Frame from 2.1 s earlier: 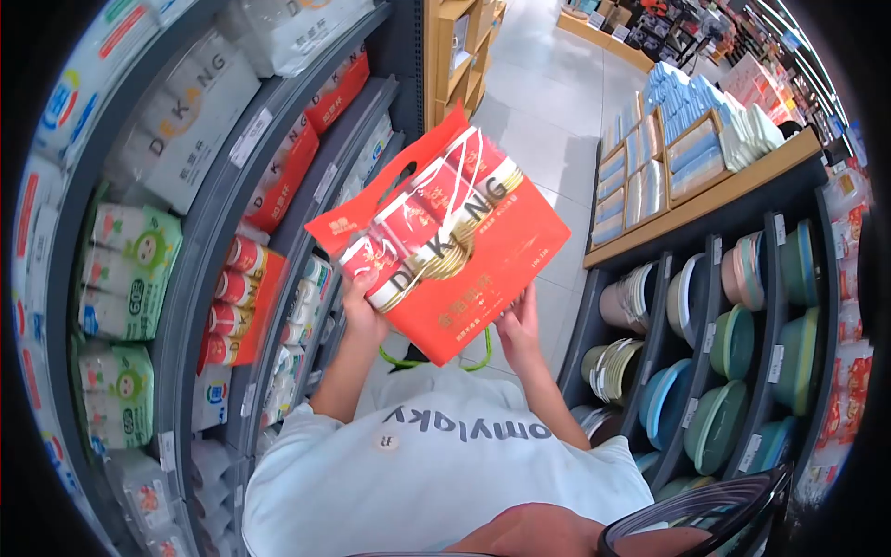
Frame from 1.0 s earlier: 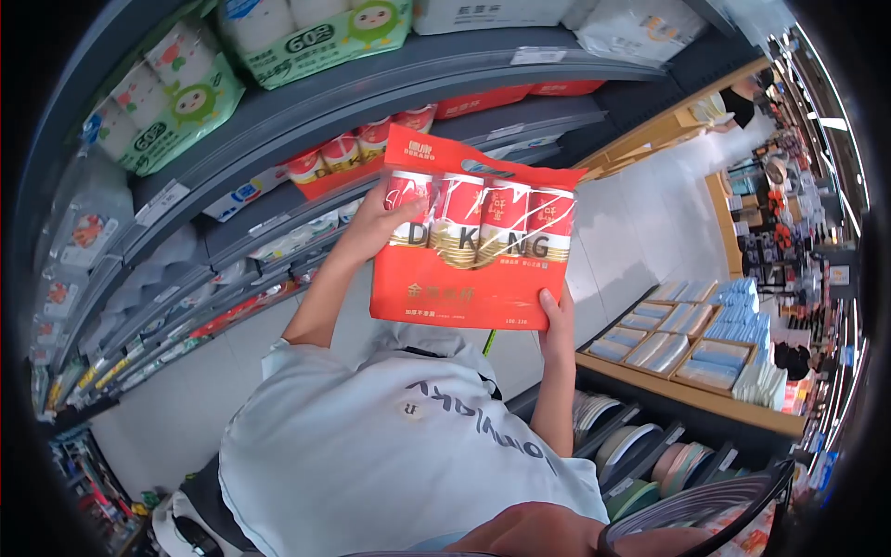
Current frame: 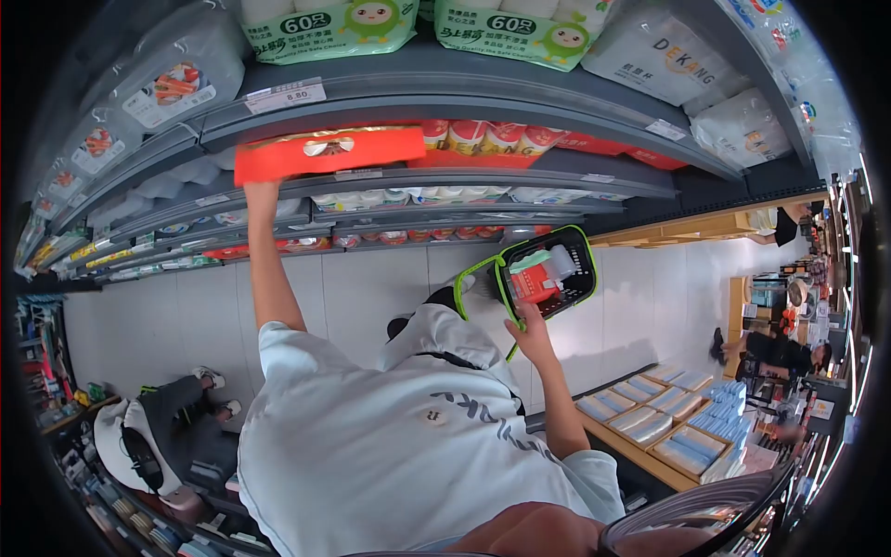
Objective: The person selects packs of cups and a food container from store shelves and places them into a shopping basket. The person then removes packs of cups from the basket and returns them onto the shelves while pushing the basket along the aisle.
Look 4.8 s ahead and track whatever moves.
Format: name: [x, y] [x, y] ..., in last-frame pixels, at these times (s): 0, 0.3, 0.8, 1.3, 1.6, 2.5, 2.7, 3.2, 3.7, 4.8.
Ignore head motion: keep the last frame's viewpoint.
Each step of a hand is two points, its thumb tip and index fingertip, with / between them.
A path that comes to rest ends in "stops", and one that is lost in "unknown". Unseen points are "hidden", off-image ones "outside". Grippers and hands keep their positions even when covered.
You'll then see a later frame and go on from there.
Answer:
red pack of red and gold paper cups: [331, 153] [343, 147] [353, 148] stops
black shopping basket with green handle: [546, 274] [546, 274] [593, 291] [593, 308] [588, 318] [566, 317] [569, 311] [565, 300] [566, 297] [574, 275]
left hand: [286, 166]/[277, 154] [306, 149]/[298, 135] [372, 207]/[337, 195] [464, 335]/[460, 319] [458, 342]/[453, 326] [443, 332]/[440, 312] [456, 315]/[452, 294] [457, 311]/[452, 292] [474, 298]/[465, 285] [537, 260]/[517, 252]
right hand: [507, 324]/[515, 302] [504, 353]/[512, 343] [479, 378]/[477, 364] [490, 382]/[494, 383] [481, 392]/[485, 392] [463, 384]/[467, 385] [471, 370]/[471, 369] [480, 366]/[478, 365] [505, 356]/[505, 355] [545, 327]/[539, 315]

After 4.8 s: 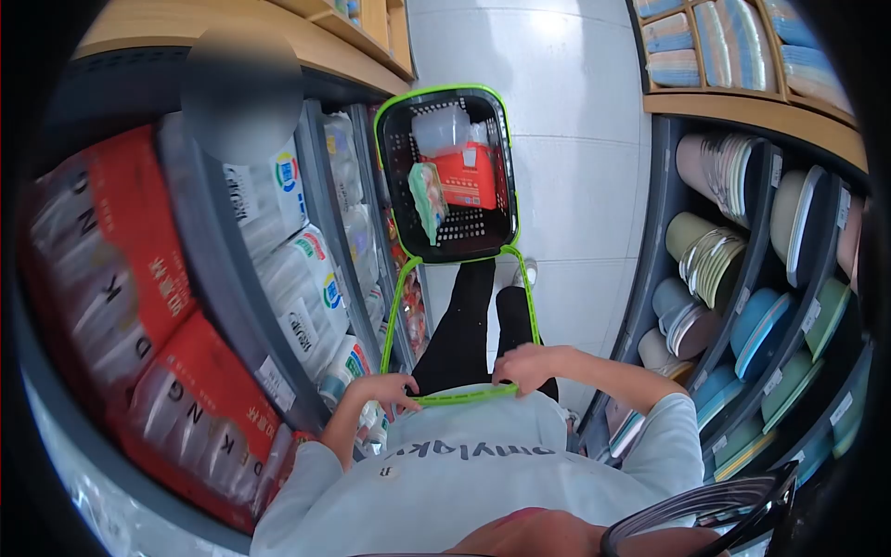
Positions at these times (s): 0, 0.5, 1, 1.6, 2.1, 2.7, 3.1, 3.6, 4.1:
red pack of clear plastic cups: [464, 177] [464, 177] [462, 178] [462, 185] [461, 180] [452, 189] [440, 224] [457, 466] [486, 555]
left hand: [422, 408]/[415, 398] [431, 389]/[413, 397] [432, 385]/[416, 396] [434, 349]/[433, 352] [425, 337]/[427, 337] [425, 324]/[426, 323] [462, 337]/[436, 320] [462, 497]/[415, 503] outside
right hand: [518, 387]/[501, 377] [473, 205]/[478, 199] [472, 163]/[484, 148] [478, 177]/[484, 170] [477, 164]/[481, 149] [462, 191]/[472, 196] [447, 278]/[459, 285] [470, 555]/[472, 545] [590, 547]/[615, 527]

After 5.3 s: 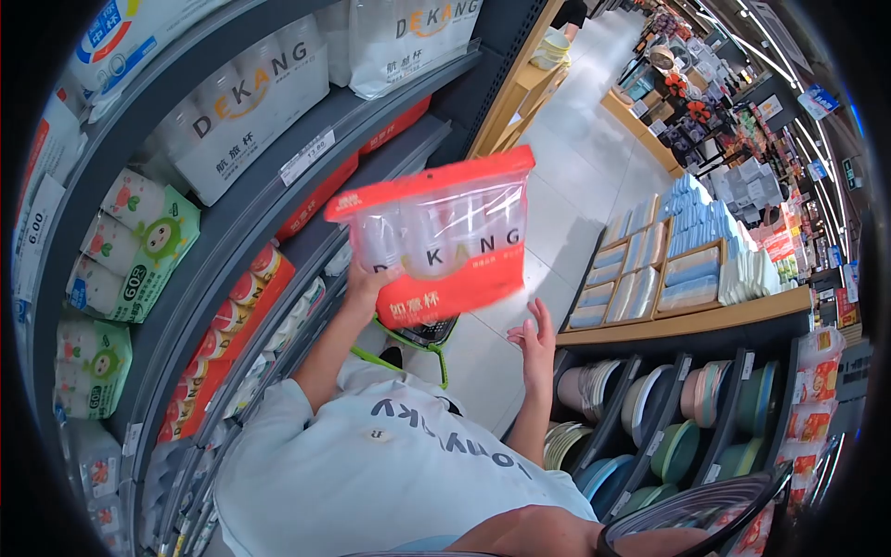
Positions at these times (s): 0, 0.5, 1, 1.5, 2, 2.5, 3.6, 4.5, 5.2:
red pack of clear plastic cups: [443, 240] [404, 134] [421, 125] [413, 127] stops
black shopping basket with green handle: [422, 327] [422, 327] [422, 327] [454, 268] [452, 297] [446, 333] [351, 373] [339, 431] [323, 498]
left hand: [400, 269]/[388, 245] [379, 179]/[361, 164] [403, 142]/[376, 148] [387, 321]/[379, 307] [376, 340]/[369, 340] [376, 371]/[371, 363] [307, 368]/[304, 369] [287, 438]/[285, 434] [287, 514]/[286, 501]
right hand: [526, 320]/[533, 302] [502, 339]/[509, 324] [459, 360]/[469, 345] [438, 378]/[433, 375] [430, 397]/[440, 397] [426, 421]/[437, 423] [339, 435]/[348, 439] [317, 500]/[327, 497] [318, 540]/[334, 537]

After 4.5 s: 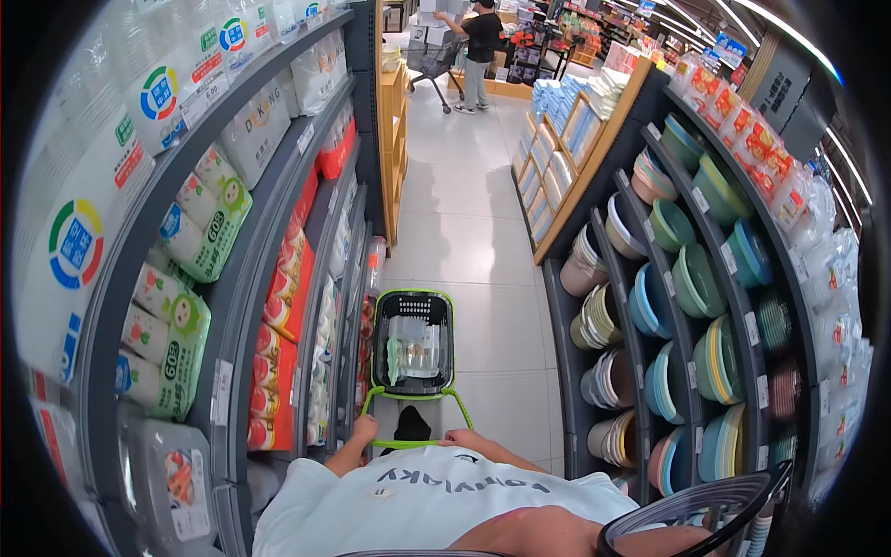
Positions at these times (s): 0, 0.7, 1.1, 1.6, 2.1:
black shopping basket with green handle: [412, 343] [435, 394] [423, 428] [408, 483] [417, 500]
left hand: [378, 422]/[375, 423] [426, 501]/[417, 495] [392, 531]/[379, 520] outside outside
right hand: [439, 445]/[447, 444] [472, 503]/[484, 494] [427, 533]/[447, 529] outside outside

